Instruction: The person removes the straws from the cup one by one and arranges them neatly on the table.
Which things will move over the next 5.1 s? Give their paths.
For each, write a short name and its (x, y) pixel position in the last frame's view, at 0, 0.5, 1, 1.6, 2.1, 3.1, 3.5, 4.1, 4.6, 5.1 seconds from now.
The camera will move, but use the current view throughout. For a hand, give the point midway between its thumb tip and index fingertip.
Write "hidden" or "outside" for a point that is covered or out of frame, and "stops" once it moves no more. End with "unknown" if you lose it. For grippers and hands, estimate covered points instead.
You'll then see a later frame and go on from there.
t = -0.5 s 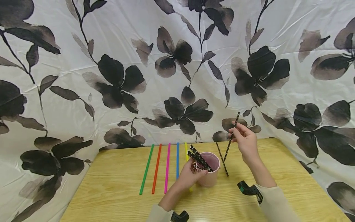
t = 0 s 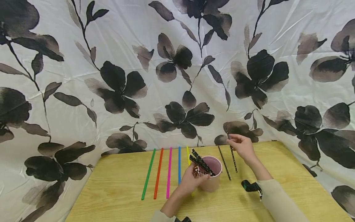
black patterned paper straw: (232, 153) (231, 156) (233, 162) stops
right hand: (222, 138) (221, 145) (222, 150) (222, 152) stops

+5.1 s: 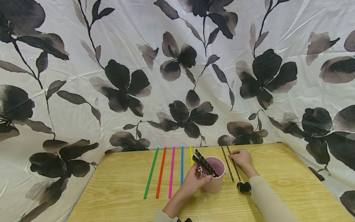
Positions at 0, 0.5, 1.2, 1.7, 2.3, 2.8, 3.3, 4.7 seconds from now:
black patterned paper straw: hidden hidden hidden hidden (207, 162) (210, 157) (215, 145) (244, 157)
right hand: (224, 154) (225, 147) (207, 153) (199, 153) (196, 156) (200, 147) (208, 133) (231, 141)

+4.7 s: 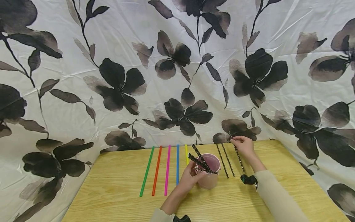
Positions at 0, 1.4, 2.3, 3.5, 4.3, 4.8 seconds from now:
right hand: (226, 139) (224, 148) stops

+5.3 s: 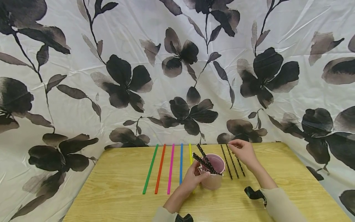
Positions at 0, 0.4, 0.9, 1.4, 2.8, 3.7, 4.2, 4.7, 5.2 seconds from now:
black patterned paper straw: hidden hidden (209, 167) (208, 166) (246, 143) (249, 157) (248, 161) (247, 160) (244, 160)
right hand: (223, 145) (218, 160) (213, 171) (211, 170) (232, 127) (235, 142) (235, 147) stops

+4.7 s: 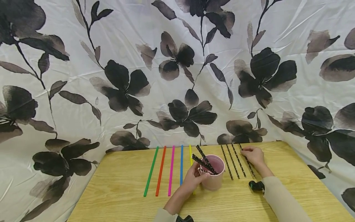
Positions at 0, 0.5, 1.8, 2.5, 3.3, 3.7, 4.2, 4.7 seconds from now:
black patterned paper straw: (247, 161) (244, 162) (245, 161) (245, 160) (238, 161) stops
right hand: (236, 149) (234, 150) (234, 151) (234, 150) (224, 142) (208, 148) (200, 151) (200, 150)

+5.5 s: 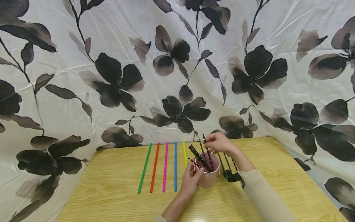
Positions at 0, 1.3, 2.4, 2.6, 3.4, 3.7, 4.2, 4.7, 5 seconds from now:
black patterned paper straw: (208, 152) (222, 133) (241, 146) (243, 150) (242, 156) (240, 157) stops
right hand: (199, 145) (213, 121) (230, 136) (231, 140) (230, 147) (230, 148) stops

